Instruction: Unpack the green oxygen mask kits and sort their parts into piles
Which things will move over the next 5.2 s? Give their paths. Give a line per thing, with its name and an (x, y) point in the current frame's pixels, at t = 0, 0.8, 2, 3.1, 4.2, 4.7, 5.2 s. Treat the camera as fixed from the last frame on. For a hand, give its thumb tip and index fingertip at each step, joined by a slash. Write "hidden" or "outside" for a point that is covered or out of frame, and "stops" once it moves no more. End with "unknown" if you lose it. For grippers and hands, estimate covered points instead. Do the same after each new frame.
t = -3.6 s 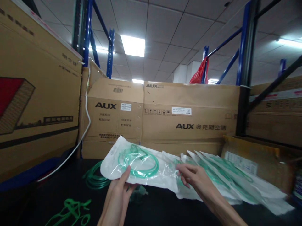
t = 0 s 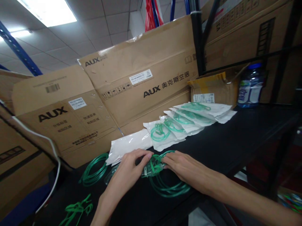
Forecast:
coiled green tubing: (170, 178) (171, 181) (176, 175) (167, 146) (112, 143) (94, 168) (94, 168)
clear green oxygen mask: (151, 168) (150, 178) (141, 189) (143, 196) stops
green elastic strap: (157, 164) (155, 177) (145, 187) (148, 182) stops
left hand: (152, 154)/(156, 157) (158, 162)/(160, 169) (137, 171)/(144, 176) (158, 145)/(155, 138) (101, 146)/(98, 141) (79, 168)/(72, 178) (122, 174)/(125, 171)
right hand: (167, 169)/(161, 167) (167, 162)/(161, 165) (175, 150)/(179, 152) (158, 138)/(151, 138) (118, 143)/(122, 144) (105, 147)/(107, 146) (146, 173)/(145, 165)

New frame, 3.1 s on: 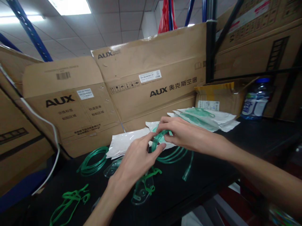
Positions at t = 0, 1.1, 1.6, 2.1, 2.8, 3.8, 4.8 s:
coiled green tubing: (171, 146) (117, 136) (94, 160) stops
clear green oxygen mask: (143, 190) (143, 190) (143, 190) (143, 190) (139, 175) (136, 156) (138, 153)
green elastic strap: (150, 180) (150, 180) (150, 180) (150, 180) (144, 164) (136, 168) (133, 170)
left hand: (163, 143)/(160, 136) (106, 138)/(102, 133) (79, 157)/(71, 166) (124, 167)/(126, 165) (132, 172)/(134, 162) (139, 164)/(140, 163) (135, 162)/(137, 160)
right hand: (163, 137)/(156, 136) (123, 136)/(126, 138) (107, 140)/(109, 139) (150, 168)/(148, 161) (143, 167)/(141, 166) (134, 153)/(139, 150) (134, 161)/(138, 150)

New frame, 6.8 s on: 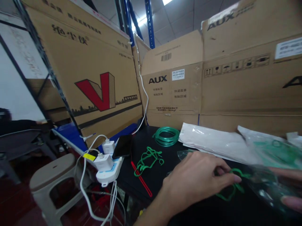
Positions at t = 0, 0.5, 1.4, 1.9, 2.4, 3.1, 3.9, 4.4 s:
clear green oxygen mask: hidden (276, 188) (279, 181) (286, 176) (287, 174) (252, 181) (260, 191) (258, 186)
green elastic strap: (234, 182) (236, 200) outside outside (160, 149) (182, 160) stops
metal nose clip: hidden hidden hidden hidden hidden (239, 176) (251, 183) (250, 176)
left hand: (247, 181)/(237, 179) (230, 175)/(237, 185) outside outside (163, 143)/(156, 147) (245, 168)/(234, 183) (255, 180)/(244, 177) (250, 173)/(243, 175)

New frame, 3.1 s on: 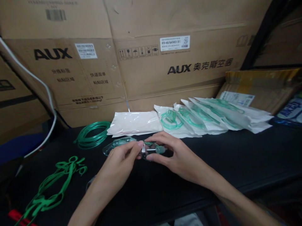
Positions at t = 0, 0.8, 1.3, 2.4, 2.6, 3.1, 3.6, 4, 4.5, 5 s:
clear green oxygen mask: (150, 149) (153, 155) (154, 151) (156, 153) (154, 156) (156, 154) (160, 153) (159, 152) (151, 155) (148, 159)
metal nose clip: (143, 151) (149, 152) (147, 147) (150, 144) (155, 147) (152, 146) (138, 155) (125, 158) (105, 174) (91, 186)
left hand: (145, 142)/(143, 157) (150, 149)/(148, 148) (147, 145)/(147, 147) (150, 148)/(149, 152) (153, 148)/(149, 149) (152, 153)/(151, 144) (150, 159)/(152, 147) (147, 155)/(148, 142) (105, 183)/(105, 178) (97, 183)/(101, 169)
right hand: (149, 156)/(144, 144) (148, 151)/(148, 152) (151, 145)/(146, 144) (153, 145)/(146, 152) (155, 144)/(154, 157) (149, 149)/(148, 150) (147, 155)/(148, 150) (143, 156)/(150, 157) (143, 162)/(145, 159) (143, 166)/(144, 161)

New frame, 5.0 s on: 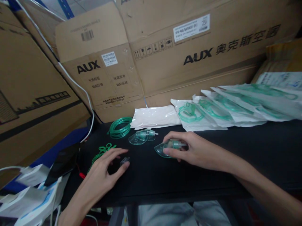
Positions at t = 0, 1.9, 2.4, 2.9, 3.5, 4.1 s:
clear green oxygen mask: (168, 149) (145, 135) (147, 134) stops
white plastic pouch: (274, 97) (274, 97) (274, 97) (297, 84) (152, 98) (135, 115)
coiled green tubing: (264, 89) (264, 89) (264, 89) hidden hidden (136, 115)
right hand: (163, 151)/(164, 148) (151, 137)/(145, 130) (202, 91)/(200, 91) (254, 84)/(259, 79) (187, 90)/(184, 91) (175, 106)/(178, 108)

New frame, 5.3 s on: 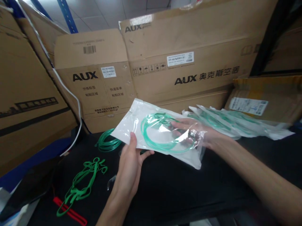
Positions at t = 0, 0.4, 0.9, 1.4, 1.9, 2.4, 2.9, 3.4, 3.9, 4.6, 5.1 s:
white plastic pouch: (158, 132) (131, 114) (147, 126) (150, 126) (147, 127) stops
coiled green tubing: (166, 134) (191, 112) (179, 163) (179, 189) (171, 183) (172, 187) (171, 185) (169, 182) (169, 177) (171, 178) (172, 179)
oxygen mask with green strap: (161, 122) (187, 97) (164, 144) (160, 168) (157, 167) (156, 166) (155, 160) (152, 159) (142, 155) (145, 157) (148, 158)
left hand: (136, 130)/(141, 127) (118, 121)/(122, 117) (134, 126)/(132, 126) (152, 127)/(148, 125) (163, 133)/(155, 136) (157, 154)/(157, 154) (167, 161)/(163, 153) (164, 160)/(159, 163) (155, 153)/(149, 160) unknown
right hand: (171, 122)/(172, 132) (200, 103)/(202, 109) (183, 143)/(184, 150) (176, 167)/(182, 172) (168, 160)/(165, 151) (168, 171)/(168, 166) (165, 162)/(164, 163) (165, 160)/(163, 163) (164, 155)/(165, 156) (164, 161)/(160, 156) (170, 157)/(169, 157)

